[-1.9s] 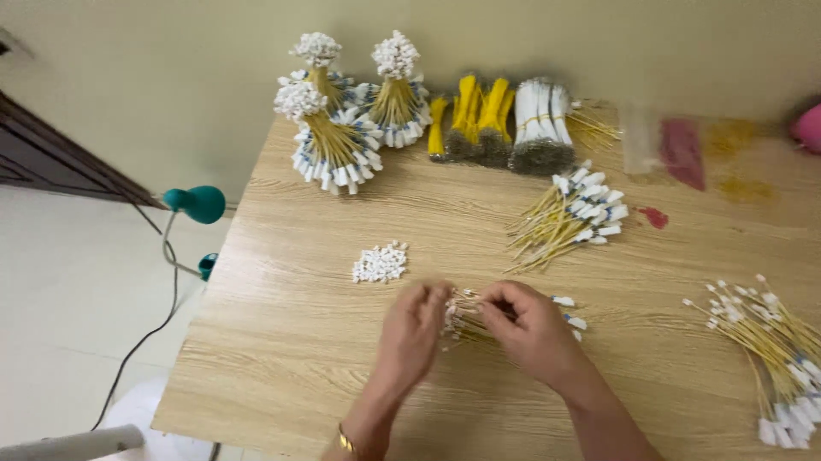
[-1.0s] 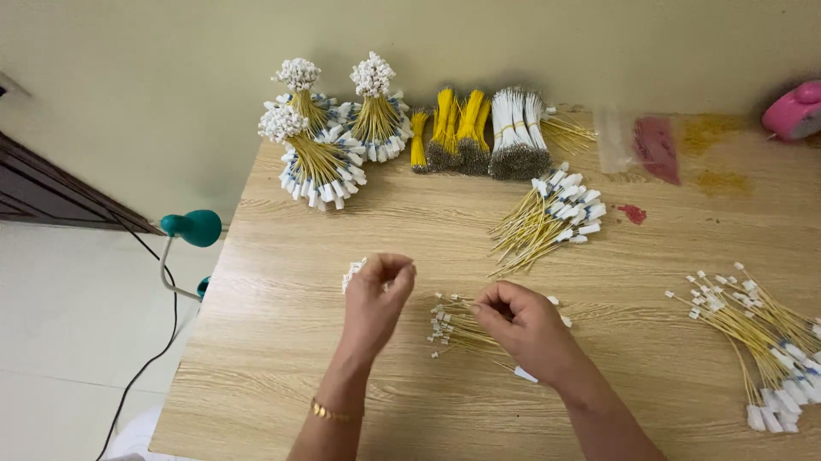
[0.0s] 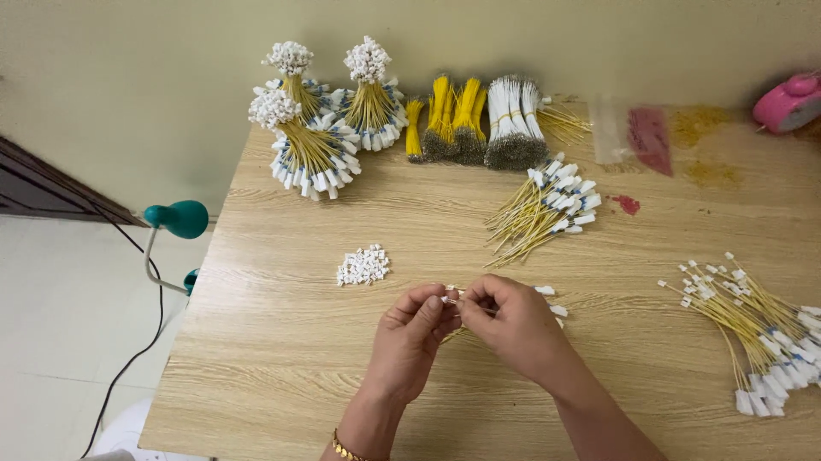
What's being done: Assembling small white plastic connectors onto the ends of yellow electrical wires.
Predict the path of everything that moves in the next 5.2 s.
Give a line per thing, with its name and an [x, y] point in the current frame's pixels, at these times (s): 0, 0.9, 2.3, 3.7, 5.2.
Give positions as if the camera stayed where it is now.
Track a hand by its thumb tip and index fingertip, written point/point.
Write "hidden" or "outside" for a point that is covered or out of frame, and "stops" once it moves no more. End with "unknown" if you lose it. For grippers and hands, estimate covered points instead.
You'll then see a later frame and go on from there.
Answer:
yellow wire with white and blue plug: [459, 302] [489, 289] hidden hidden hidden
yellow wire with white and blue plug: hidden [528, 238] [472, 283] [447, 298] [455, 299]
left hand: [433, 299]/[442, 291] [434, 309]/[434, 294] [464, 293]/[474, 298] [431, 302]/[441, 300] [374, 266]/[378, 257]
right hand: [461, 303]/[467, 309] [539, 214]/[547, 216] [476, 268]/[471, 254] [461, 300]/[460, 307] [457, 305]/[460, 311]

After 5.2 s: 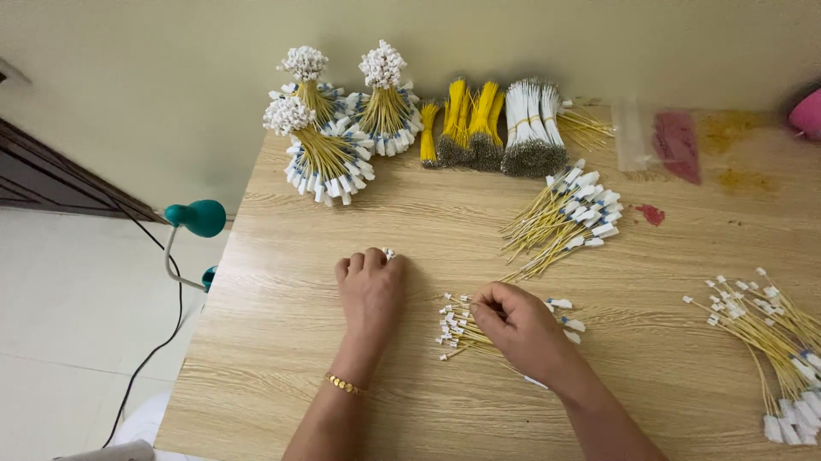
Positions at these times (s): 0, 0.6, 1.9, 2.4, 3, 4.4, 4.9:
yellow wire with white and blue plug: hidden hidden hidden hidden hidden [515, 295] [465, 312]
small white plastic connector: hidden [450, 297] [454, 311] [460, 310] hidden hidden hidden
left hand: [391, 267]/[395, 258] [442, 303]/[443, 293] [446, 312]/[452, 305] [454, 316]/[459, 311] [453, 315]/[459, 309] [473, 309]/[474, 309] [457, 319]/[460, 320]
right hand: [474, 309]/[477, 316] [472, 308]/[478, 314] [470, 315]/[479, 315] [472, 315]/[476, 315] [473, 309]/[476, 312] [556, 292]/[550, 279] [472, 322]/[472, 308]

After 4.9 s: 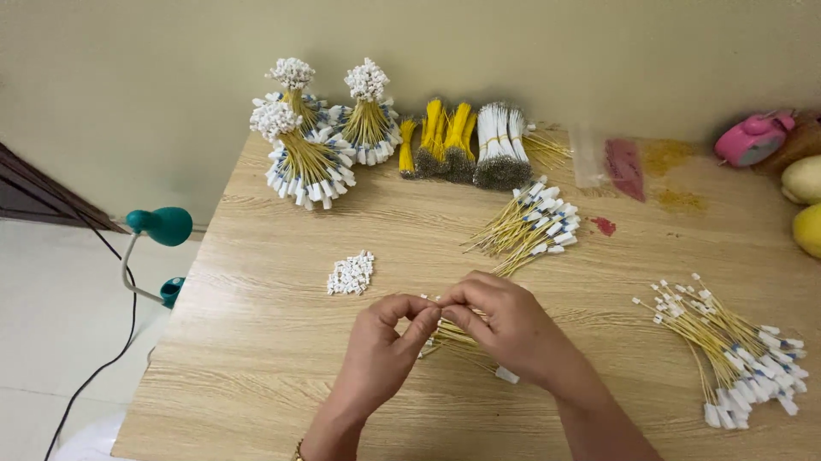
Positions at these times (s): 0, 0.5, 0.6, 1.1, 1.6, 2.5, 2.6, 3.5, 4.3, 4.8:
yellow wire with white and blue plug: [441, 305] [439, 302] [440, 303] [437, 305] [436, 304] [442, 308] [442, 308] [434, 310] [451, 317] [451, 318]
left hand: [433, 312]/[435, 314] [415, 305]/[427, 302] [412, 304]/[424, 301] [421, 309]/[429, 307] [423, 306]/[429, 307] [356, 302]/[354, 296] [363, 300]/[358, 292] [408, 315]/[408, 311] [413, 319]/[417, 312] [415, 322]/[419, 315]
right hand: [448, 312]/[448, 299] [446, 308]/[448, 308] [448, 305]/[452, 307] [450, 308]/[449, 314] [443, 310]/[442, 309] [445, 313]/[445, 317] [445, 314]/[445, 317] [436, 315]/[438, 321] [438, 320]/[443, 321] [440, 320]/[445, 322]

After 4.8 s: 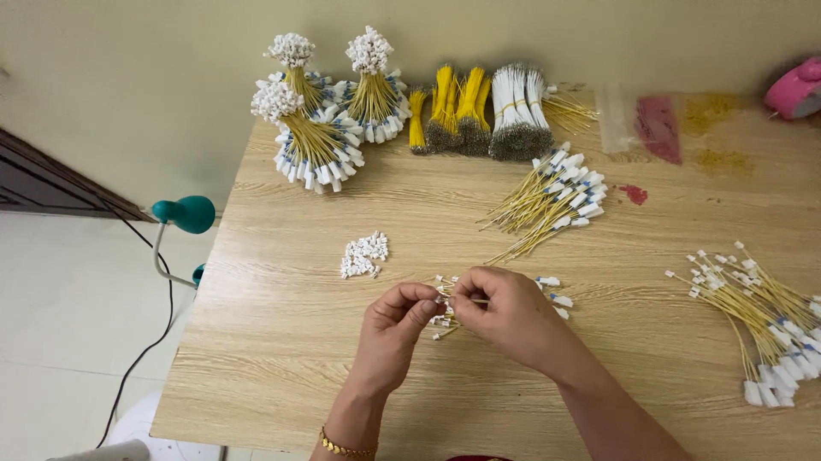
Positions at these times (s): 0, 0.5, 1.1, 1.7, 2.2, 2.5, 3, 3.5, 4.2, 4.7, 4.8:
yellow wire with white and blue plug: [467, 300] [457, 293] [487, 278] [486, 274] hidden hidden hidden hidden hidden hidden hidden
yellow wire with white and blue plug: [526, 246] [526, 246] [538, 240] [521, 238] [486, 278] [494, 278] [441, 292] [445, 289] [444, 297] [450, 297] [450, 297]
left hand: [431, 304]/[435, 297] [438, 301]/[443, 295] [438, 307]/[438, 299] [443, 306]/[444, 296] [477, 283]/[471, 262] [433, 294]/[434, 296] [436, 296]/[443, 297] [431, 295]/[439, 288] [433, 304]/[431, 304] [378, 283]/[371, 279] [379, 279]/[372, 277]
right hand: [455, 303]/[461, 303] [454, 297]/[460, 296] [558, 233]/[557, 223] [538, 233]/[544, 224] [506, 286]/[503, 273] [553, 270]/[544, 263] [450, 298]/[450, 289] [457, 290]/[460, 288] [458, 302]/[460, 304] stops

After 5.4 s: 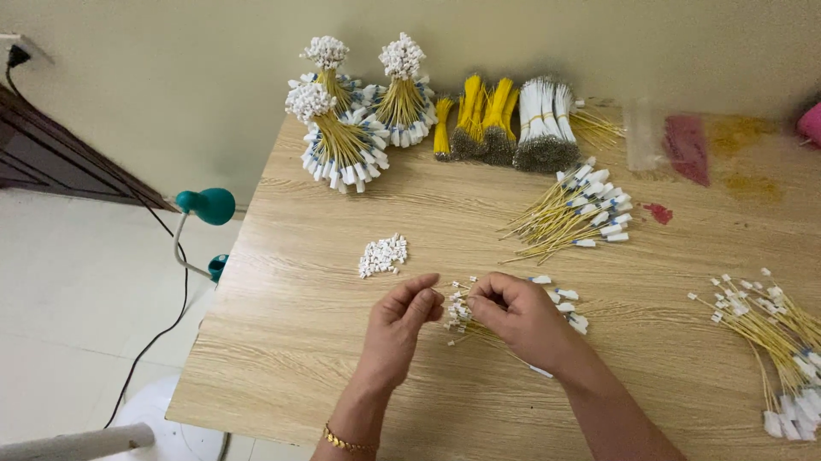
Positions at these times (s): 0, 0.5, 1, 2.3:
yellow wire with white and blue plug: [471, 297] [471, 297] [472, 297] [487, 306]
left hand: [428, 293]/[436, 281] [447, 302]/[456, 294] [452, 300]/[460, 301] [451, 306]/[451, 288]

